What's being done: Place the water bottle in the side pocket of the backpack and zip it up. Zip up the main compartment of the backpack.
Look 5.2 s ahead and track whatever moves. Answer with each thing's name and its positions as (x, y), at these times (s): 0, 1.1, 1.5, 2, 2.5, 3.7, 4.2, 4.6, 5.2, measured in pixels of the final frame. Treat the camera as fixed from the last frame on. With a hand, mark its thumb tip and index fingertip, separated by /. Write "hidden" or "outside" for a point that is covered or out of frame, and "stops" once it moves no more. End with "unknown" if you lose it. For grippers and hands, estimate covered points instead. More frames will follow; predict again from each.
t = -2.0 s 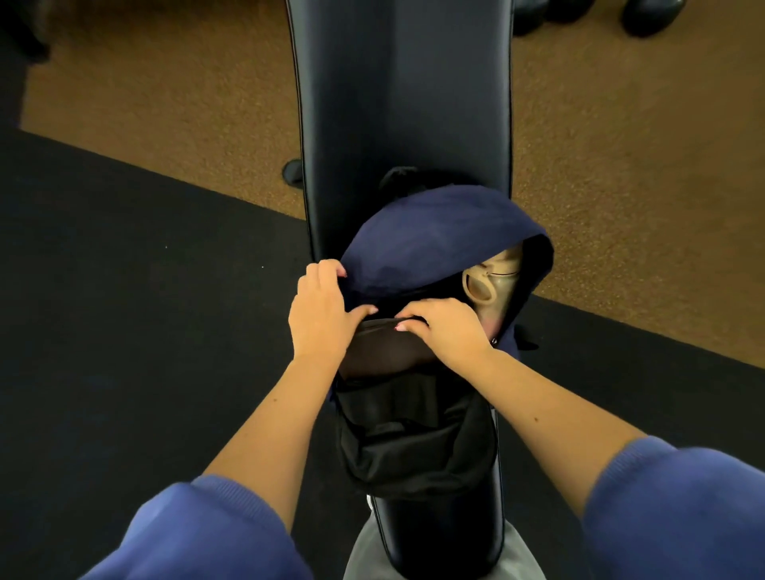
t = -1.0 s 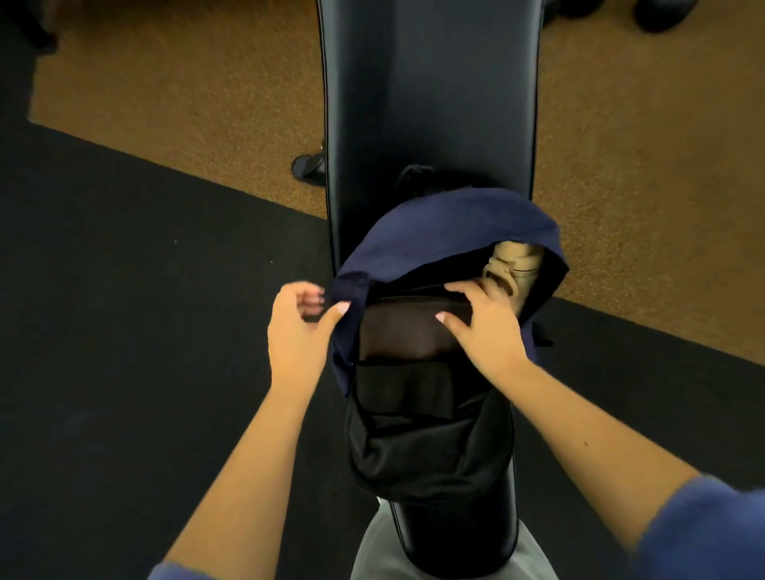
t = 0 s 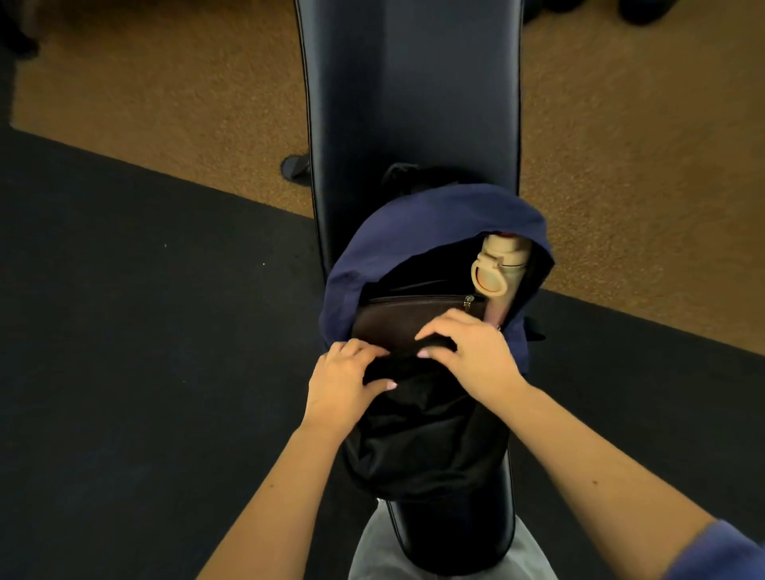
navy JanSport backpack: (427, 335) (429, 336) (427, 340) (432, 342) (441, 323) (456, 296) (455, 290) (465, 285) (452, 289)
small flat black pouch: (404, 373) (419, 352) (420, 361) (420, 361) (420, 361) hidden hidden hidden hidden
left hand: (396, 379)/(386, 345) (390, 354)/(368, 319) (371, 402)/(338, 388) (356, 424)/(360, 403) (339, 458)/(388, 419) (409, 199)/(409, 182) (421, 173)/(418, 176) (478, 169)/(476, 174) (541, 222)/(522, 227)
right hand: (419, 353)/(418, 338) (451, 331)/(461, 309) (471, 365)/(482, 338) (492, 404)/(503, 355) (491, 377)/(478, 355) (514, 242)/(511, 226) (511, 229)/(511, 223) (505, 212)/(506, 204) (543, 285)/(554, 297)

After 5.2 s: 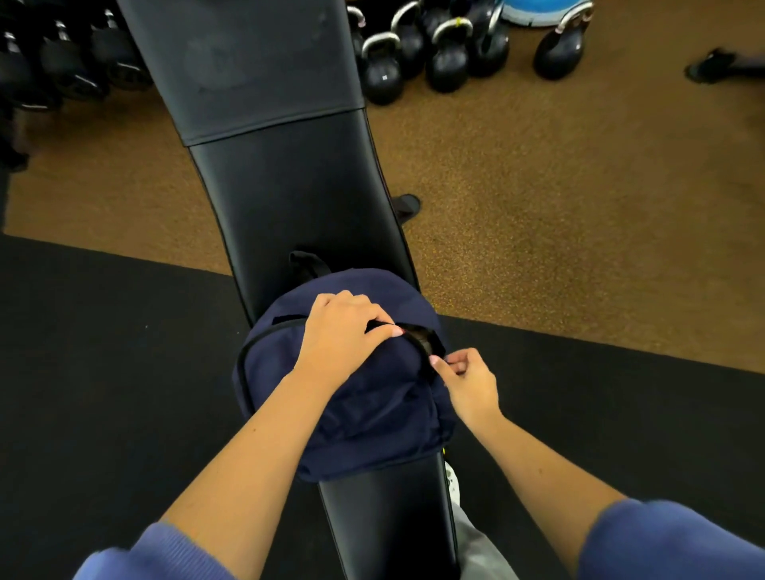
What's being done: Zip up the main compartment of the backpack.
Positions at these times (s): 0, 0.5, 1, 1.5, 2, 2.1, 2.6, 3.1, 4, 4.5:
left hand: (400, 321)/(393, 323) (395, 326)/(389, 330) (395, 326)/(391, 331) (387, 316)/(384, 322) (379, 309)/(378, 314) (379, 308)/(377, 313) (374, 318)/(378, 296) (380, 324)/(378, 334) (399, 335)/(387, 314) (391, 317)/(393, 311)
right hand: (434, 357)/(447, 365) (436, 370)/(441, 366) (434, 371)/(433, 368) (427, 378)/(430, 376) (435, 372)/(436, 374) (435, 364)/(437, 366) (417, 314)/(417, 312) (410, 320)/(409, 319) (428, 323)/(426, 308) (416, 321)/(413, 310)

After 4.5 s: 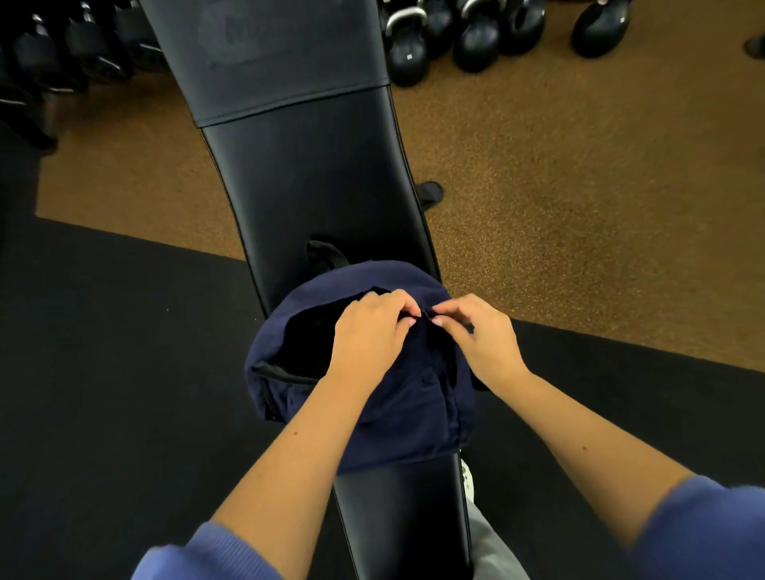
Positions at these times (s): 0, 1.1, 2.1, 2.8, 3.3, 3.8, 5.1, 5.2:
navy JanSport backpack: (365, 365) (368, 362) (359, 370) (351, 377) (346, 383) (344, 387) (340, 384) (338, 383)
left hand: (412, 315)/(414, 308) (426, 306)/(422, 301) (364, 292)/(371, 311) (298, 300)/(306, 315) (258, 321)/(266, 326) (252, 327)/(259, 342) (246, 351)/(249, 351) (244, 368)/(245, 371)
right hand: (438, 319)/(435, 308) (444, 306)/(431, 315) (429, 325)/(439, 317) (350, 301)/(359, 295) (352, 301)/(357, 294) (308, 311)/(312, 305) (278, 311)/(285, 308) (278, 309)/(286, 307)

